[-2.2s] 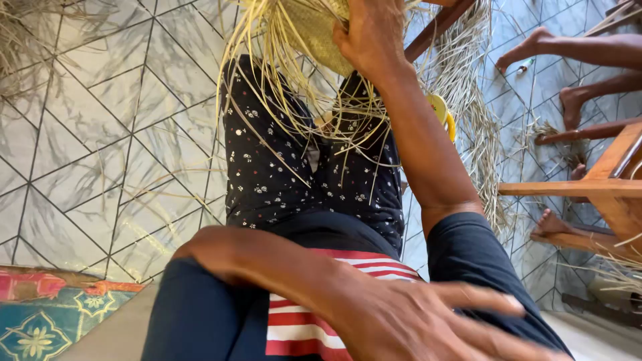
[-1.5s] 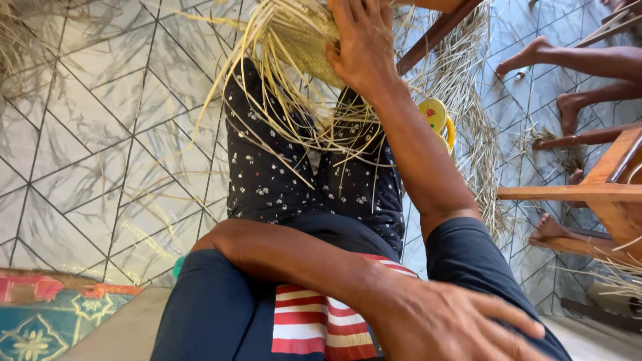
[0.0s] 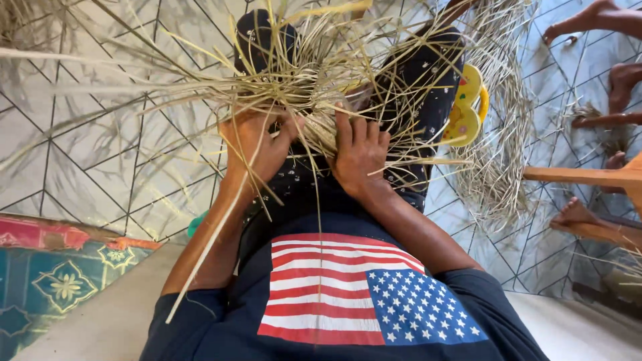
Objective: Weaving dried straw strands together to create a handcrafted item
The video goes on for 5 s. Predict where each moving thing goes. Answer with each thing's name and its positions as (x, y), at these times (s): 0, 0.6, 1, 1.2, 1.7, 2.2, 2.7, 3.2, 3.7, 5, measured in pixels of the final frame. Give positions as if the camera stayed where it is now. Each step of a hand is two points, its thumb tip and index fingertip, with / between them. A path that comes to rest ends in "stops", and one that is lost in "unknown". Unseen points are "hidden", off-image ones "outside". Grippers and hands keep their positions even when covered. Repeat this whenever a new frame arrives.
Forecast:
partly woven straw piece with loose strands: (319, 108) (318, 123) (316, 122) (316, 124) (319, 126) (329, 119) (334, 120) (322, 120) (310, 127) (308, 114)
left hand: (303, 113)/(290, 124) (299, 129)/(289, 126) (296, 106)/(292, 107) (298, 111)/(295, 109) (316, 130)/(297, 109) (317, 122)/(296, 108) (301, 125)/(285, 113) (301, 133)/(286, 125) (293, 133)/(290, 116) (279, 129)/(284, 94)
right hand: (333, 146)/(339, 103) (340, 134)/(340, 121) (326, 122)/(333, 120) (330, 124)/(341, 125) (323, 120)/(334, 126) (285, 176)/(295, 177) (265, 182)/(257, 198) (334, 88)/(329, 97) (304, 125)/(299, 122) unknown

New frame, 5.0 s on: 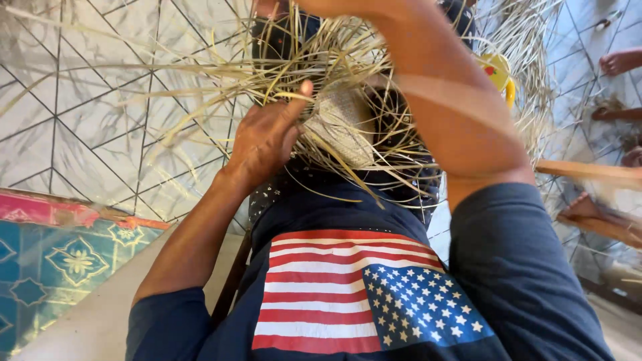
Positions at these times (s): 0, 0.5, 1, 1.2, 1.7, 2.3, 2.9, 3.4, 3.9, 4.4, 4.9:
partly woven straw piece with loose strands: (331, 110) (333, 122) (327, 104) (326, 102) (329, 93) (337, 95) (333, 99) (348, 114) (337, 115) (321, 112) (342, 109)
left hand: (298, 124)/(308, 90) (307, 125)/(281, 65) (306, 136)/(296, 72) (281, 155)/(294, 92) (326, 325)/(385, 291) (363, 161)/(366, 149) (313, 118)/(302, 107) (310, 121)/(298, 118) (302, 128)/(300, 122) (289, 136)/(289, 128) (321, 139)/(317, 138)

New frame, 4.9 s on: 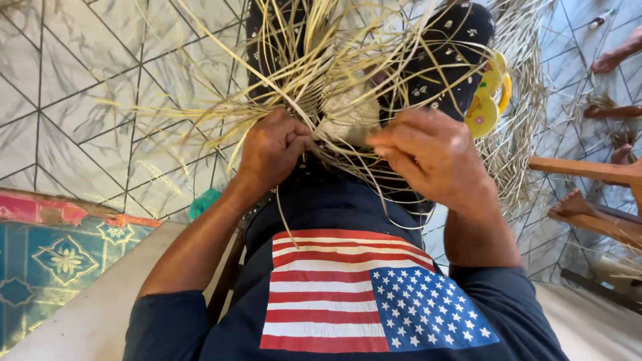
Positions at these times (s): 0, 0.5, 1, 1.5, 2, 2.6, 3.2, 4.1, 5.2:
partly woven straw piece with loose strands: (336, 105) (327, 97) (324, 97) (326, 103) (328, 102) (346, 105) (344, 95) (341, 113) (356, 105)
left hand: (314, 136)/(310, 135) (299, 128)/(297, 125) (309, 116)/(295, 123) (308, 117)/(300, 116) (294, 129)/(296, 120) (335, 110)/(333, 106) (323, 110)/(320, 109) (294, 130)/(297, 120) (316, 111)/(322, 110)
right hand: (374, 150)/(368, 146) (320, 87)/(323, 81) (323, 96)/(330, 102) (320, 77)/(321, 86) (345, 121)/(339, 118) (358, 108)/(367, 116) (343, 114)/(347, 119) (401, 139)/(401, 135) (478, 207)/(419, 155)

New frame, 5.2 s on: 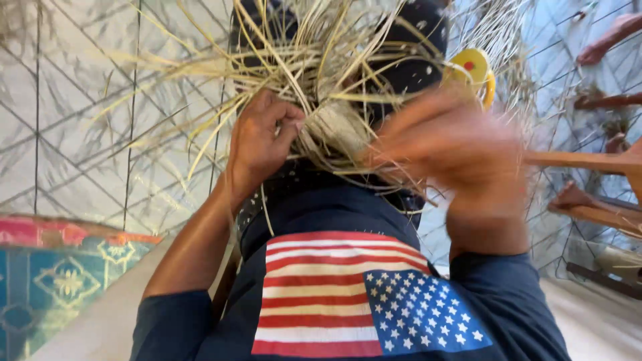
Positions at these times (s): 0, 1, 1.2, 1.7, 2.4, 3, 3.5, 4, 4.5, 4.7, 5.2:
partly woven straw piece with loose strands: (329, 112) (328, 110) (328, 105) (329, 101) (322, 102) (316, 113) (317, 107) (320, 105) stops
left hand: (296, 122)/(301, 120) (309, 115)/(309, 110) (314, 110)/(312, 107) (234, 90)/(250, 83) (298, 116)/(287, 112) (286, 135)/(286, 128) (300, 120)/(303, 118) (293, 125)/(288, 125) (293, 126)/(291, 122) (290, 126)/(286, 125) (298, 127)/(288, 127)
right hand: (445, 200)/(388, 155) (323, 119)/(334, 96) (332, 117)/(337, 120) (325, 119)/(340, 129) (303, 128)/(310, 139) (316, 130)/(316, 136) (313, 115)/(314, 116) (299, 104)/(298, 109) (300, 156)/(296, 150) (331, 170)/(329, 163) (310, 136)/(315, 143)

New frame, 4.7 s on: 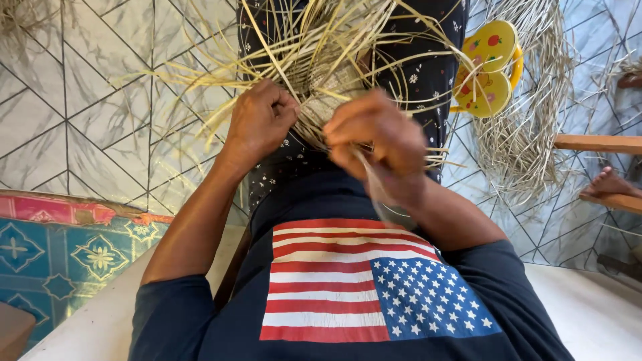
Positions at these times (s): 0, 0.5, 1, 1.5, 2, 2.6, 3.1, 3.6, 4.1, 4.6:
left hand: (296, 109)/(292, 108) (303, 110)/(293, 110) (292, 114)/(289, 117) (292, 109)/(285, 109) (294, 110)/(287, 110) (298, 109)/(293, 111) (299, 109)/(292, 114) (296, 112)/(280, 118) (295, 110)/(293, 97) (294, 108)/(284, 112)
right hand: (331, 153)/(328, 146) (315, 118)/(320, 126) (299, 98)/(302, 105) (294, 99)/(300, 97) (307, 135)/(312, 132) (317, 125)/(331, 128) (312, 127)/(317, 132) (309, 96)/(305, 98) (309, 105)/(300, 99) (311, 131)/(325, 135)

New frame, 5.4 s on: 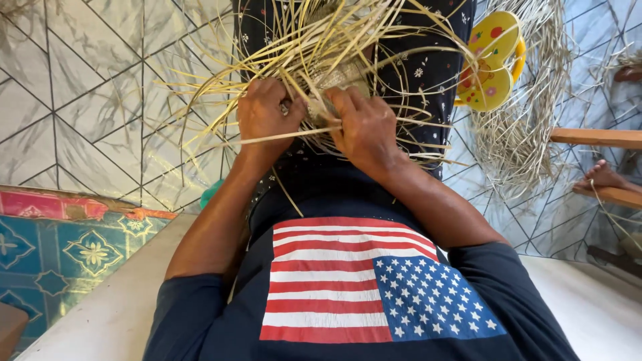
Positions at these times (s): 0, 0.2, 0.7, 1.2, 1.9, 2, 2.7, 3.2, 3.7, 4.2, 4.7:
partly woven straw piece with loose strands: (329, 80) (328, 88) (322, 93) (326, 90) (332, 71) (333, 72) (338, 68) (326, 73) (331, 73) stops
left hand: (302, 100)/(290, 102) (312, 107)/(301, 110) (305, 109)/(304, 95) (287, 87)/(289, 80) (311, 65)/(318, 64) (326, 63)/(320, 69) (323, 65)/(323, 60) (153, 42)/(155, 40) (312, 101)/(300, 97) (297, 94)/(288, 97) (304, 93)/(294, 100)
right hand: (331, 111)/(328, 94) (342, 71)/(350, 81) (291, 55)/(305, 63) (322, 78)/(317, 57) (331, 75)/(338, 75) (332, 88)/(333, 81) (325, 101)/(323, 77) (326, 94)/(319, 77) (335, 81)/(324, 68) (337, 102)/(339, 85) (312, 101)/(323, 108)

